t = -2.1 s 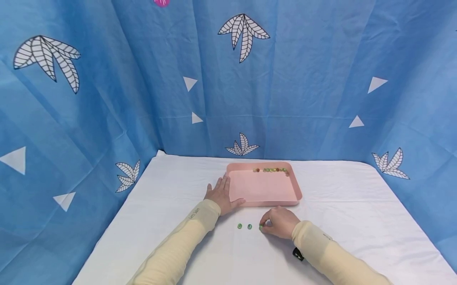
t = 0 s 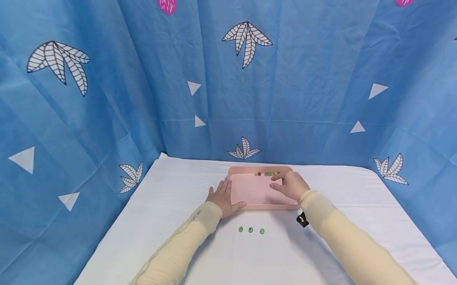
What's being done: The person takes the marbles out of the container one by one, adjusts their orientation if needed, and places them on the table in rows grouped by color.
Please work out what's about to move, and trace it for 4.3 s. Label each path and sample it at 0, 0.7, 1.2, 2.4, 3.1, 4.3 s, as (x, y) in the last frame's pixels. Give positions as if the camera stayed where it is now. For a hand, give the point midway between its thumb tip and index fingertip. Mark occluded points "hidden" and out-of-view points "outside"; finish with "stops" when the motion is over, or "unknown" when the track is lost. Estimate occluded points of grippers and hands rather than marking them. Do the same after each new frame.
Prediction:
green glass marble: (266, 173) (266, 173) (266, 173) hidden hidden (279, 174)
right hand: (268, 184) (270, 170) (270, 169) (267, 174) (265, 178) (277, 175)

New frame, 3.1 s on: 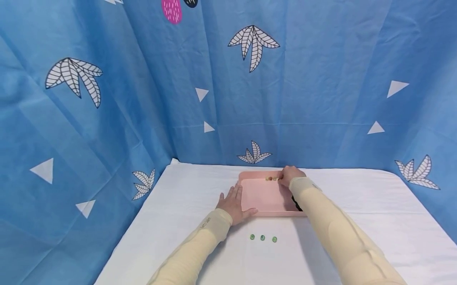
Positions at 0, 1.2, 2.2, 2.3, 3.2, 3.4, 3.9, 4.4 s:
green glass marble: hidden (290, 179) (303, 210) (303, 211) (294, 232) (293, 233) (291, 237) (289, 237)
right hand: (276, 182) (288, 180) (300, 212) (300, 216) (291, 235) (291, 237) (290, 238) (287, 240)

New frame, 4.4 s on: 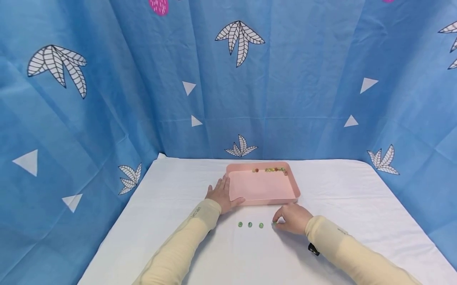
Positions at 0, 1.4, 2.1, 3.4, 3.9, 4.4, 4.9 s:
right hand: (273, 227) (272, 225) (281, 190) (279, 167) stops

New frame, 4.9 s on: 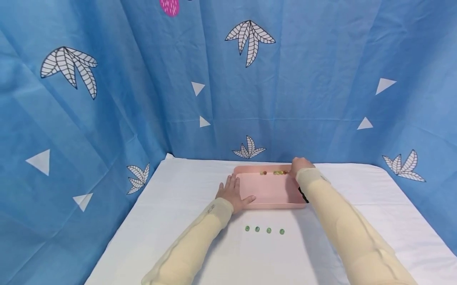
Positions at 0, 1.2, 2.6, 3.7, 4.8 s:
green glass marble: hidden hidden (295, 167) (310, 191) (297, 229)
right hand: (290, 172) (288, 172) (291, 168) (307, 195) (296, 232)

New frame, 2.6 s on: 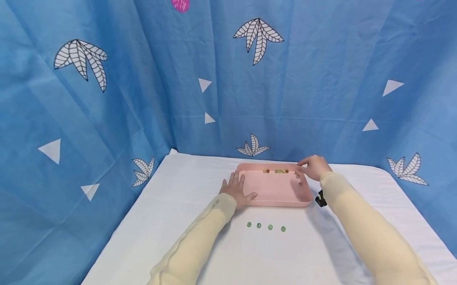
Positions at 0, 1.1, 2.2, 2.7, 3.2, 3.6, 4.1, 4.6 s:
green glass marble: (298, 166) (313, 190) (299, 227) stops
right hand: (295, 167) (310, 194) (298, 229) (295, 231) (294, 232) (295, 230) (299, 221) (302, 210)

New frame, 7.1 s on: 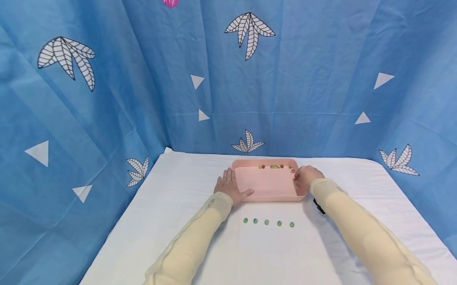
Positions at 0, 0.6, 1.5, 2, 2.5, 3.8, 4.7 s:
reddish-brown glass marble: (295, 179) (295, 180) (298, 177) (293, 180) (284, 184) (252, 204) (245, 209)
right hand: (292, 181) (293, 182) (295, 180) (290, 182) (281, 186) (250, 207) (243, 212)

